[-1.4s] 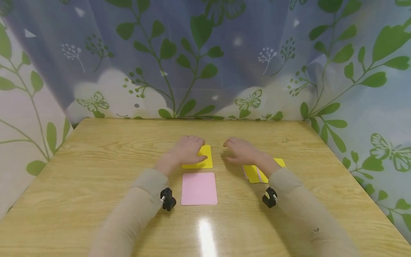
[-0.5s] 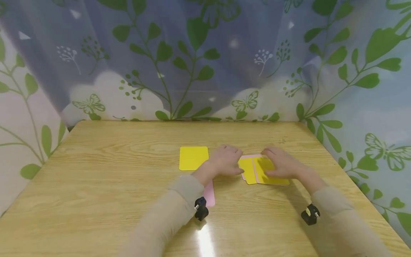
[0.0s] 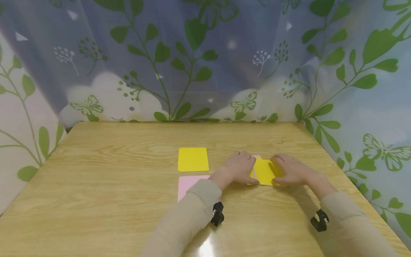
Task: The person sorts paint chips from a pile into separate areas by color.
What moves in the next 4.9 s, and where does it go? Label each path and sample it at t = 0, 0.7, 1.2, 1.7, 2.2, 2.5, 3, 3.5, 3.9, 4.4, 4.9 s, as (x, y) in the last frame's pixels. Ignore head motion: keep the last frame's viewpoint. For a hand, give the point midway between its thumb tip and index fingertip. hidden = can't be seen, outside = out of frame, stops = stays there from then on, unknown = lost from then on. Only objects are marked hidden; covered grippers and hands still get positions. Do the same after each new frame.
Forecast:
yellow paint chip: (251, 175) hidden hidden hidden (250, 186) stops
left hand: (253, 170) (261, 173) (261, 172) (259, 172) (259, 172) (258, 172) stops

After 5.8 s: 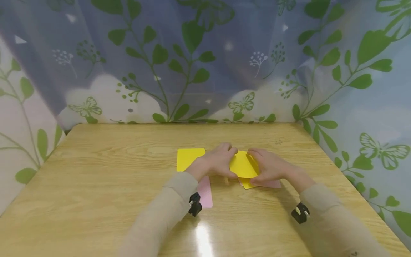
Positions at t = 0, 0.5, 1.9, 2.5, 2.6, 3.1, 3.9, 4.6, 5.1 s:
yellow paint chip: (244, 164) (221, 162) (192, 156) stops
left hand: (235, 163) (215, 162) (189, 158) (189, 160) (190, 160) (188, 159) (188, 158) (196, 153) (218, 159)
right hand: (246, 164) (226, 161) (196, 156) (194, 158) (194, 158) (196, 160) (197, 159) (220, 153) (245, 157)

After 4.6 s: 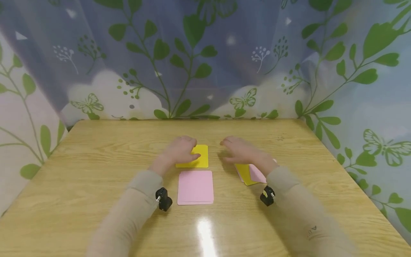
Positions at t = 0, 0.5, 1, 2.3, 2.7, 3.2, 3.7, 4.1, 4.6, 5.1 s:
pink paint chip: (261, 173) (261, 173) (264, 170) (265, 170) (264, 170) (264, 170) (264, 169) (263, 170) (264, 170) (261, 165)
left hand: (198, 150) (219, 156) (244, 165) (256, 168) (257, 168) (257, 168) (257, 167) (256, 168) (256, 169) (253, 167)
right hand: (221, 150) (246, 154) (262, 165) (264, 169) (264, 169) (264, 169) (263, 169) stops

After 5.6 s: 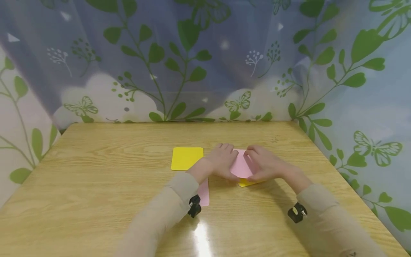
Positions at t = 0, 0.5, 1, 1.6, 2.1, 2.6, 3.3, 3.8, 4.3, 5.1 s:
pink paint chip: (243, 163) (221, 160) (203, 168) (191, 184) (191, 190) (191, 190) (189, 190) (181, 181) stops
yellow paint chip: (247, 182) (247, 182) (247, 182) (247, 182) (247, 182) (247, 182) (247, 182) (247, 182) (248, 170) (248, 170)
left hand: (236, 166) (213, 162) (194, 173) (184, 186) (187, 191) (187, 190) (185, 189) (208, 173) (231, 171) (241, 170)
right hand: (244, 165) (227, 159) (211, 168) (202, 185) (201, 189) (201, 189) (200, 184) (232, 166) (248, 168) (247, 168)

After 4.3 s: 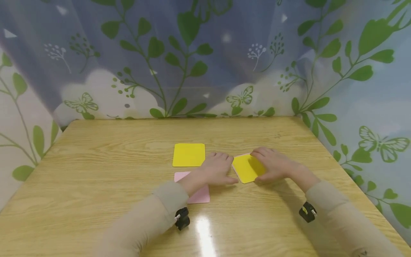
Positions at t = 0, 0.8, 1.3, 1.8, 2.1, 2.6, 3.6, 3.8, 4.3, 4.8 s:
left hand: (233, 168) (243, 167) (242, 167) (241, 168) (242, 169) (243, 169) (244, 166) stops

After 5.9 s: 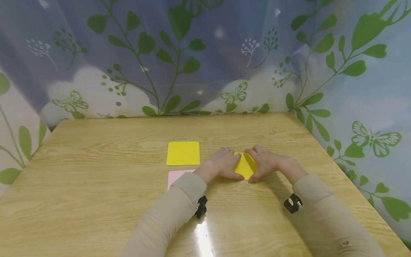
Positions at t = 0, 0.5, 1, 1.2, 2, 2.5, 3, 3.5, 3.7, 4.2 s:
yellow paint chip: (245, 166) (246, 165) (246, 165) (246, 164) (246, 160) (238, 157) (213, 151) (188, 148) (183, 150) (181, 154)
left hand: (239, 165) (240, 166) (240, 167) (240, 167) (241, 163) (234, 158) (207, 153) (184, 150) (180, 151) (179, 152)
right hand: (245, 164) (245, 163) (244, 163) (244, 163) (245, 160) (240, 157) (218, 151) (195, 149) (190, 150) (187, 152)

